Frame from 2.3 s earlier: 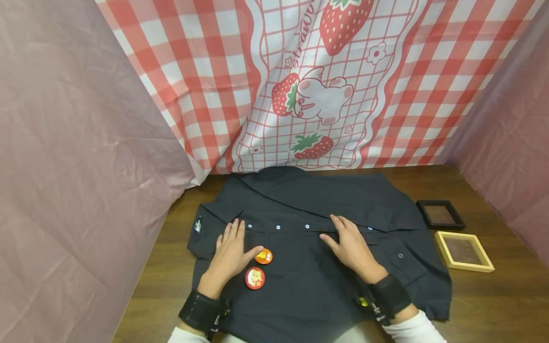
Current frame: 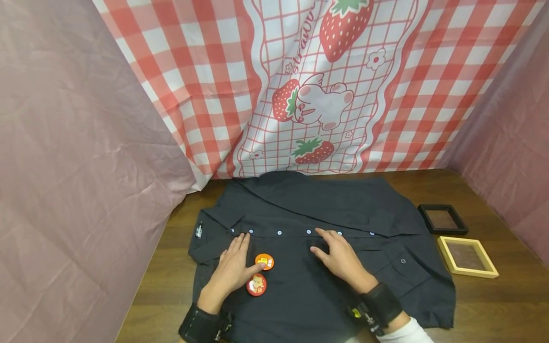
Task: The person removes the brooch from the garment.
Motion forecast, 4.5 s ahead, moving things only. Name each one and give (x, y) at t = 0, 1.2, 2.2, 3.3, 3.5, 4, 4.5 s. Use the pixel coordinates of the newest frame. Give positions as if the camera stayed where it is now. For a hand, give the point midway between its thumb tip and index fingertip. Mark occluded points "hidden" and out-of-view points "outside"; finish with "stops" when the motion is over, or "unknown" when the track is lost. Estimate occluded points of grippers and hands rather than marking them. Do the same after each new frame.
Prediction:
left hand: (262, 249) (263, 258) (263, 261) stops
right hand: (318, 237) (309, 245) (305, 246) (295, 251) (292, 253) (289, 256) (286, 259)

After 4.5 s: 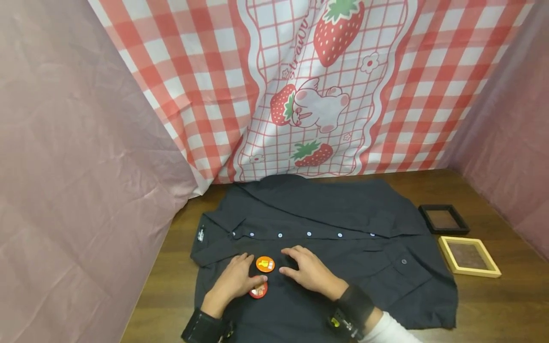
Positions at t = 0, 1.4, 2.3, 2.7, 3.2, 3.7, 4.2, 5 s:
right hand: (285, 260) (278, 262) (277, 263) (274, 263) (271, 266) stops

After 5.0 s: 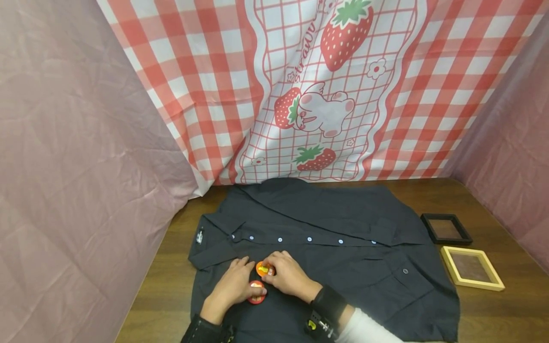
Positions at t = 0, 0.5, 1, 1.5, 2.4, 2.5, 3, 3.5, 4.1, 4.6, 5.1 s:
left hand: (265, 276) (265, 277) (264, 277) (265, 277) (265, 277) (264, 277) (264, 276) (265, 273) (265, 269) (270, 265) (272, 263)

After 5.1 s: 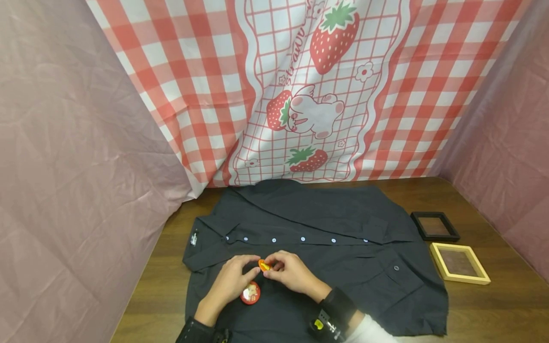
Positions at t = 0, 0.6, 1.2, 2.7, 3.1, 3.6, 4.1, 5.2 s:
right hand: (269, 268) (269, 266) (270, 264) (273, 259) stops

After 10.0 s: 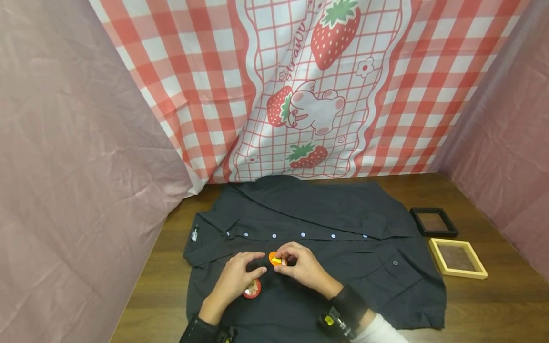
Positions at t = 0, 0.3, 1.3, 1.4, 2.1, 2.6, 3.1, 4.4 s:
round orange brooch: (277, 259) (278, 258) (283, 256) (284, 255) (289, 251) (296, 250) (298, 250) (313, 248)
left hand: (271, 261) (270, 261) (270, 266) (271, 267) (269, 268) stops
right hand: (279, 262) (280, 261) (285, 258) (286, 258) (291, 255) (298, 253) (300, 253) (314, 250)

